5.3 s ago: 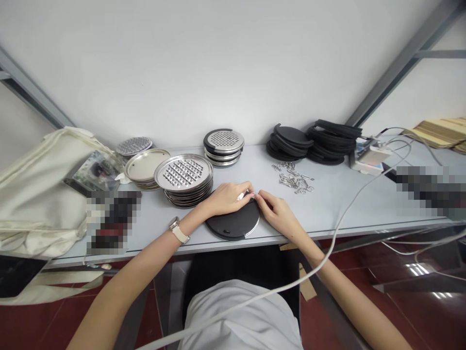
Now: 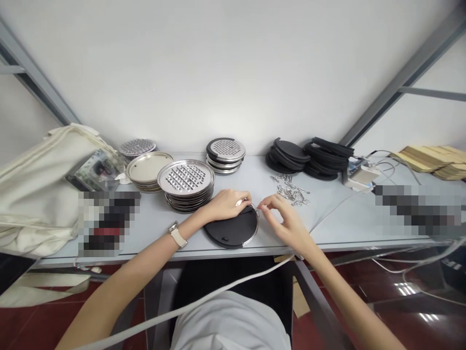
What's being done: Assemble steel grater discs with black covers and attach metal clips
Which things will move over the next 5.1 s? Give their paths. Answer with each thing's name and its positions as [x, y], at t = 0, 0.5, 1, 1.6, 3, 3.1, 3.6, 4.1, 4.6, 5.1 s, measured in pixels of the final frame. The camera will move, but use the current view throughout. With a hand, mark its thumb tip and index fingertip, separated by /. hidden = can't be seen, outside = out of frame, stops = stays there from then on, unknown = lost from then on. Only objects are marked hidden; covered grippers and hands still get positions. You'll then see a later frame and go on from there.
steel grater disc with black cover: [231, 225] [233, 223] [235, 223] [236, 222] [241, 216] stops
left hand: [251, 202]/[251, 205] [252, 202]/[250, 203] [252, 212]/[248, 204] [252, 211]/[253, 205] [265, 227]/[272, 221] [264, 225]/[270, 218] [250, 191]/[250, 189] [263, 206]/[259, 206] [254, 195]/[254, 197] [251, 212]/[248, 206]
right hand: [264, 207]/[261, 207] [260, 205]/[260, 214] [257, 206]/[261, 217] [258, 206]/[260, 214] [269, 198]/[264, 199] [270, 198]/[265, 199] [271, 208]/[264, 209] [264, 213]/[260, 205] [261, 218]/[259, 221] [263, 214]/[265, 220]

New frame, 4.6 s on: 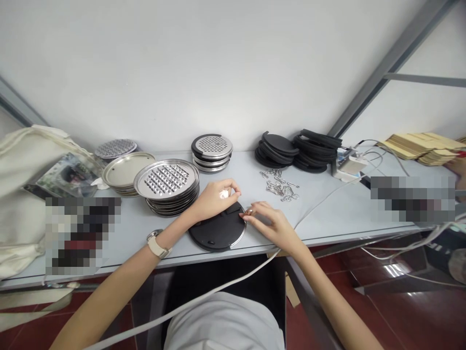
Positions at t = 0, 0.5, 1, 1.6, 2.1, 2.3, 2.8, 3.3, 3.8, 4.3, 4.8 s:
small metal clip: [248, 212] [250, 209] [241, 205] [245, 206] [241, 205] [240, 204] [242, 205] [240, 206] [241, 206] [242, 206] [247, 203]
left hand: [239, 194]/[239, 196] [237, 213]/[235, 206] [236, 214]/[233, 208] [237, 214]/[228, 211] [237, 214]/[228, 211] [236, 213]/[230, 210] [238, 214]/[231, 209] [237, 214]/[231, 209] [238, 214]/[232, 210] [239, 211]/[230, 209] [250, 216]/[252, 208]
right hand: [247, 218]/[246, 221] [249, 214]/[252, 220] [246, 207]/[243, 209] [250, 207]/[250, 209] [249, 208]/[243, 206] [247, 207]/[241, 205] [247, 210]/[239, 201] [244, 211]/[238, 203] [245, 210]/[239, 204] [246, 213]/[243, 204] [253, 209]/[250, 204]

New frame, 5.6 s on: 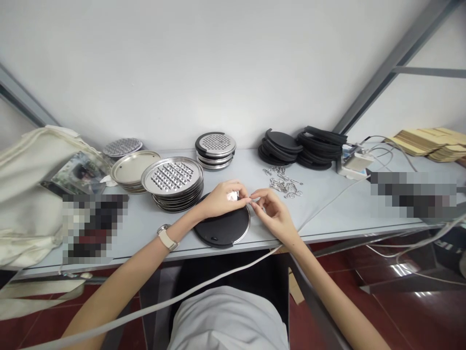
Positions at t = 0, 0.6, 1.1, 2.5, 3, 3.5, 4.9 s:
small metal clip: [252, 199] [247, 204] [245, 202] stops
left hand: [251, 200]/[247, 203] [245, 210]/[235, 205] [244, 209]/[239, 205] [244, 210]/[241, 201] stops
right hand: [253, 204]/[252, 200] [250, 204]/[255, 215] [247, 205]/[255, 217] [248, 202]/[248, 207] [246, 205]/[245, 209] stops

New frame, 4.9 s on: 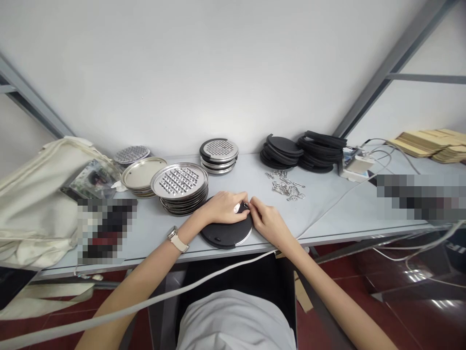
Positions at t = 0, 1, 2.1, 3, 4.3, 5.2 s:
steel grater disc with black cover: [226, 226] [226, 225] [227, 222] [228, 218] [265, 197] [221, 144]
left hand: [247, 212]/[246, 205] [248, 212]/[247, 207] [249, 211]/[248, 208] [227, 220]/[230, 215] [258, 231]/[268, 225] [215, 249]/[221, 247]
right hand: [251, 207]/[250, 213] [251, 210]/[251, 216] [252, 209]/[253, 215] [253, 211]/[242, 203] [279, 205]/[271, 187] [224, 139]/[225, 144]

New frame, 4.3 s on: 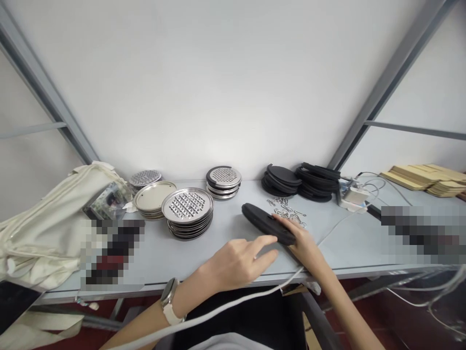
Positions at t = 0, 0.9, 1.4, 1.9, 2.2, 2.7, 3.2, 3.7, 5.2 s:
steel grater disc with black cover: [268, 224] [227, 172] stops
plain round steel plate: [154, 195] [154, 195] [154, 195] [157, 194] [157, 194] [159, 191] [158, 192] [154, 189] [245, 226]
left hand: [261, 258]/[271, 252] [219, 277]/[225, 275] [214, 267]/[227, 264] [147, 209]/[151, 207] [154, 210]/[155, 209] [152, 200]/[150, 199] [155, 204]/[152, 203] [150, 197]/[148, 196] [168, 193]/[167, 191]
right hand: [282, 233]/[273, 214] [230, 168]/[230, 172] [232, 182]/[236, 178] [241, 315]/[232, 321] [246, 230]/[237, 229] [246, 233]/[239, 234] [243, 236]/[240, 238] [247, 234]/[236, 235] [266, 233]/[254, 224]

